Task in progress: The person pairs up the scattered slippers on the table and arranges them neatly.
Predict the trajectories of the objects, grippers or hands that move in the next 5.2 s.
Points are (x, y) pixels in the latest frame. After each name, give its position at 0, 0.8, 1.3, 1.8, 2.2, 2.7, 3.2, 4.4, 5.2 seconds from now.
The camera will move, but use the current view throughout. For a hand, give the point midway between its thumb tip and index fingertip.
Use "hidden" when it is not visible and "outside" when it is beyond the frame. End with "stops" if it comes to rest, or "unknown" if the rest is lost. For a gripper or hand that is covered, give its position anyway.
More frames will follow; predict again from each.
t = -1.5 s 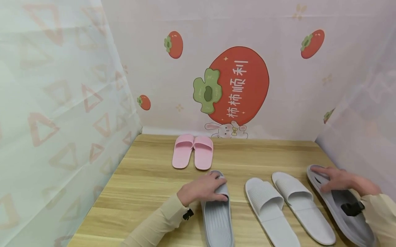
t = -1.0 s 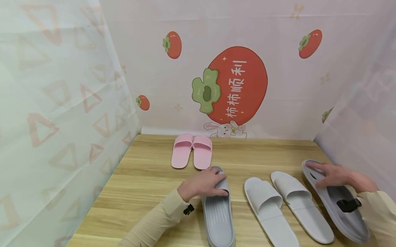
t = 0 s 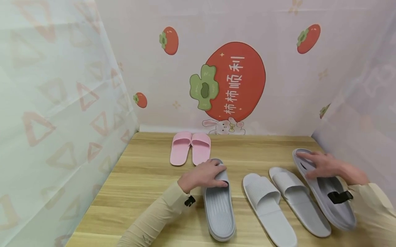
gray thick-soled slipper: (218, 199) (218, 193) (219, 187) (221, 183) (223, 181) (226, 179) (227, 177) (228, 175) (228, 169)
gray thick-soled slipper: (324, 189) (313, 182) (305, 179) (295, 177) (288, 175) (278, 173) (271, 171) (259, 169) (253, 164)
left hand: (227, 178) (227, 173) (227, 166) (227, 162) (229, 160) (233, 159) (233, 157) (235, 155) (233, 149)
right hand: (304, 166) (294, 161) (286, 160) (277, 159) (270, 157) (260, 156) (252, 154) (241, 152) (236, 146)

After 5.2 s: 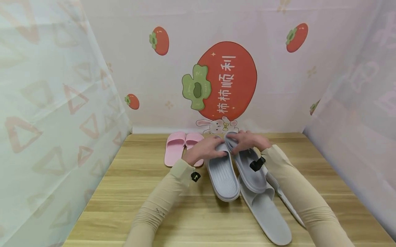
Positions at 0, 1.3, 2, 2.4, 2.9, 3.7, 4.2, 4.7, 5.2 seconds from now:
gray thick-soled slipper: (222, 168) (218, 157) (218, 154) (217, 152) stops
gray thick-soled slipper: (247, 162) (241, 156) (241, 154) (240, 152) (238, 150) stops
left hand: (226, 148) (222, 140) (224, 137) (223, 135) (222, 133) (223, 133) (222, 135) stops
right hand: (230, 145) (226, 139) (228, 136) (227, 134) (227, 132) (227, 132) (226, 134) stops

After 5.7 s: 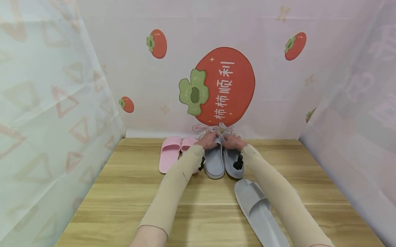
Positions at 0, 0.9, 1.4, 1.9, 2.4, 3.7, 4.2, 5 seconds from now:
left hand: (218, 142) (218, 143) (217, 142) (219, 140) (221, 141) (227, 147) (229, 152) (236, 164)
right hand: (224, 142) (225, 144) (228, 142) (231, 138) (233, 141) (244, 151) (249, 157) (257, 167)

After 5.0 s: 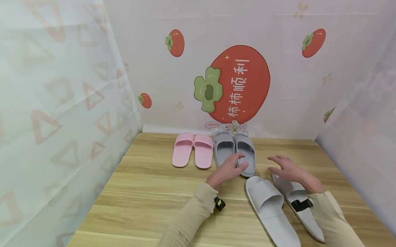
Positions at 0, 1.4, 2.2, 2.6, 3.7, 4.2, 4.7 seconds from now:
white ribbed slipper: (272, 213) (272, 213) (272, 212) (272, 212) (271, 210) (267, 205) (264, 198)
white ribbed slipper: (301, 206) (301, 206) (302, 205) (302, 205) (300, 208) (298, 205) (293, 201)
left hand: (248, 161) (269, 182) (272, 192) (271, 190) (271, 191) (267, 182) (265, 176)
right hand: (270, 165) (278, 180) (283, 187) (284, 188) (285, 185) (286, 184) (283, 178)

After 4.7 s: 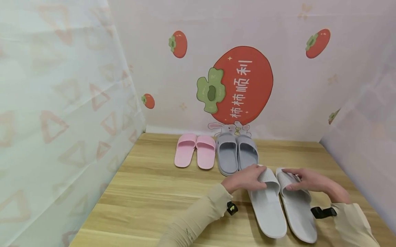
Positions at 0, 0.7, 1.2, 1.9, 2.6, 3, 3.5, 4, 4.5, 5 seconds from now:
white ribbed slipper: (266, 200) (263, 195) (267, 192) (265, 184) (266, 176) (267, 174) (269, 172) (270, 169) (270, 166) (271, 164)
white ribbed slipper: (296, 203) (296, 201) (295, 197) (292, 188) (293, 182) (295, 179) (297, 177) (299, 174) (298, 170) (299, 168)
left hand: (268, 178) (269, 173) (275, 170) (271, 164) (272, 158) (274, 155) (277, 154) (278, 152) (277, 149) (278, 148)
right hand: (286, 180) (287, 177) (288, 174) (285, 166) (286, 160) (287, 159) (289, 157) (291, 154) (289, 151) (289, 150)

